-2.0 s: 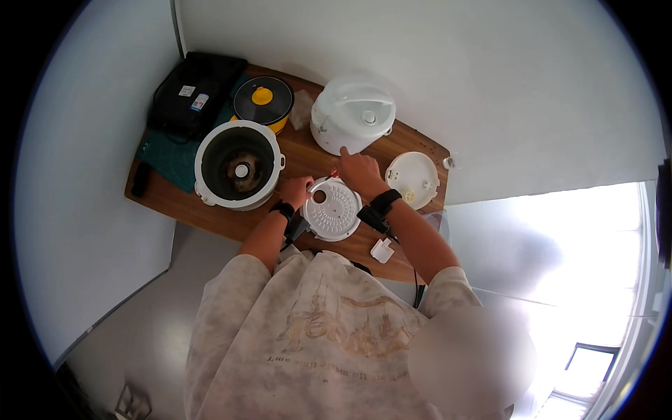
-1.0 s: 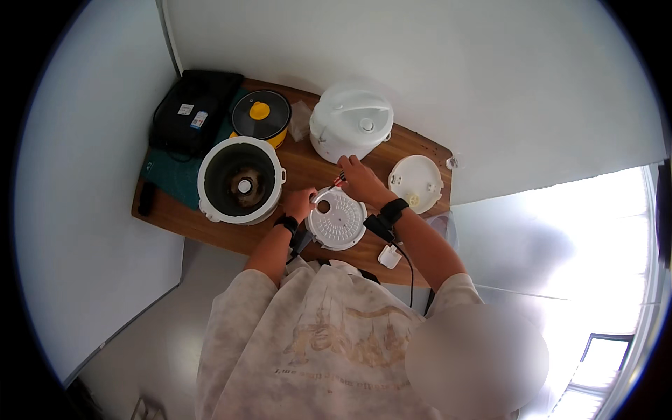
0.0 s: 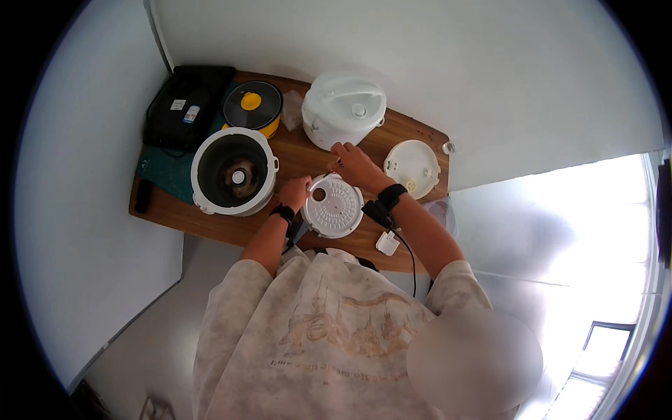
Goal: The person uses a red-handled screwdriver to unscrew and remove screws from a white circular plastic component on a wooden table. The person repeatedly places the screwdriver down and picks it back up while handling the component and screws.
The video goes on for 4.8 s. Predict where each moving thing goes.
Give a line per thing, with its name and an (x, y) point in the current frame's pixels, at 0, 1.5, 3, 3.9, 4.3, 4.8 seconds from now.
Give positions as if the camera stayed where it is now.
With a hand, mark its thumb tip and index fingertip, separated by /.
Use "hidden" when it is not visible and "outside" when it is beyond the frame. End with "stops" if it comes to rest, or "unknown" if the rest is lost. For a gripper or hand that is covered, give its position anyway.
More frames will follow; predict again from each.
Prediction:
red-handled screwdriver: (333, 168) (335, 170) (374, 185) (376, 194) stops
left hand: (309, 193)/(307, 185) (320, 179)/(323, 176) (321, 178)/(321, 179) (324, 176)/(325, 172) (325, 173)/(324, 170) (316, 176)/(318, 170)
right hand: (338, 167)/(334, 154) (342, 175)/(342, 158) (378, 189)/(383, 178) (381, 197)/(384, 187) stops

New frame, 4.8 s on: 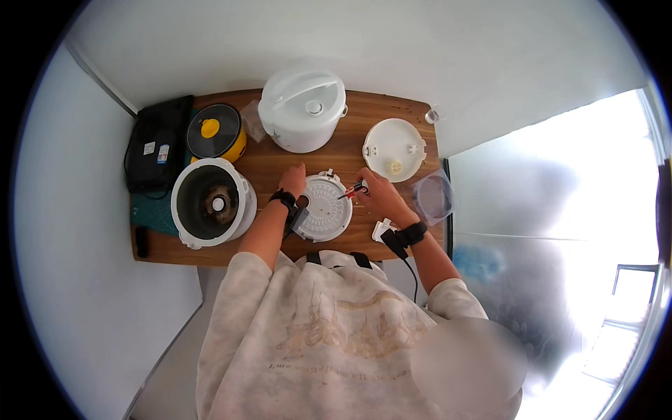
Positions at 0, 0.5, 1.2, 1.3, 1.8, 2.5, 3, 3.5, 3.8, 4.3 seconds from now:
red-handled screwdriver: (354, 190) (323, 176) (310, 175) (310, 174) (301, 177) stops
left hand: (299, 178)/(299, 171) (297, 190)/(297, 184) (299, 189)/(297, 185) (299, 189)/(298, 184) (298, 187)/(297, 184) (301, 187)/(299, 184) (299, 186)/(298, 183) (291, 191)/(291, 191) (290, 192)/(290, 193) (296, 197)/(292, 195)
right hand: (359, 193)/(360, 181) (328, 178)/(331, 165) (317, 177)/(316, 164) (317, 176)/(315, 163) (304, 176)/(310, 162) (300, 182)/(296, 165) (297, 179)/(297, 165) (302, 181)/(297, 166) (291, 176)/(294, 162) (297, 175)/(300, 164)

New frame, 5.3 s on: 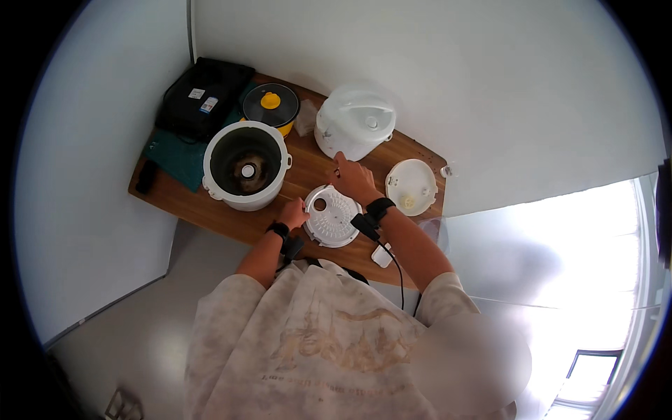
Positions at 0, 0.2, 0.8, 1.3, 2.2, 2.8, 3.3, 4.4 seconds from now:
red-handled screwdriver: (335, 176) (334, 178) (334, 176) (338, 179) (340, 177) (338, 179) (339, 179) (364, 190)
left hand: (309, 215)/(303, 210) (306, 215)/(301, 208) (304, 211)/(299, 202) (303, 209)/(297, 198) (301, 208)/(296, 196) (311, 195)/(311, 187) (321, 193)/(324, 188) (321, 190)/(320, 189)
right hand: (330, 173)/(339, 165) (334, 169)/(344, 161) (333, 176)/(339, 161) (340, 178)/(347, 165) (336, 176)/(339, 161) (339, 182)/(344, 167) (342, 182)/(342, 170) (372, 196)/(368, 181)

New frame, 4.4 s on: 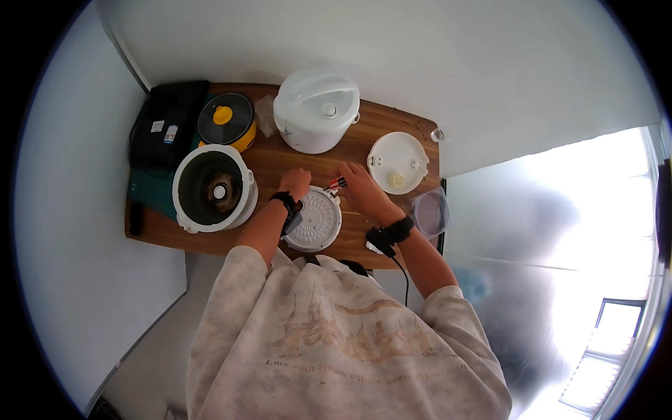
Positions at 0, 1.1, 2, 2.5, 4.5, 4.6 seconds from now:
red-handled screwdriver: (337, 185) (337, 199) stops
right hand: (347, 188)/(339, 174) (341, 203)/(338, 190) (332, 206)/(330, 193) stops

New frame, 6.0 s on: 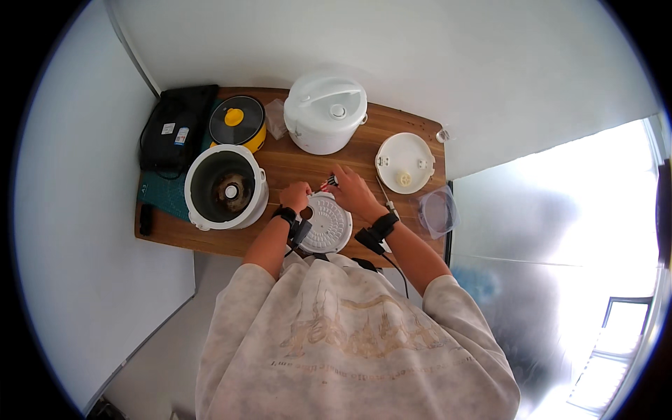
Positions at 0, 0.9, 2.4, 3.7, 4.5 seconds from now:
red-handled screwdriver: (329, 184) (321, 187) (317, 189) stops

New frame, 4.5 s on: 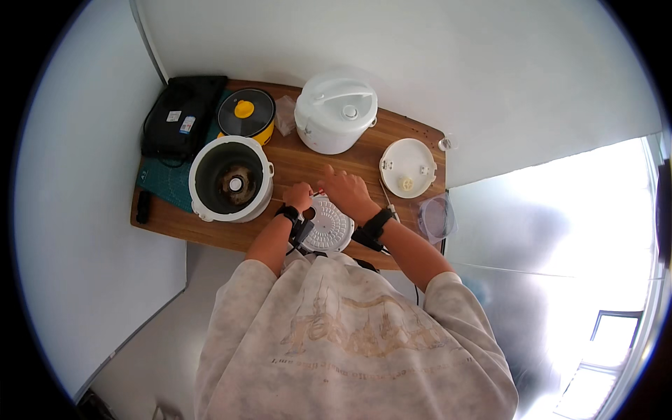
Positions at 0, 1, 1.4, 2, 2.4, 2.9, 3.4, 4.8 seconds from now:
red-handled screwdriver: (321, 190) (322, 189) (322, 186) (321, 190) (321, 190) (320, 187) (322, 185) (344, 192)
right hand: (329, 191)/(332, 176) (322, 192)/(324, 178) (322, 190)/(325, 174) (323, 191)/(330, 176) (325, 190)/(329, 172) (322, 190)/(324, 172) (326, 191)/(327, 175) (352, 195)/(348, 182)

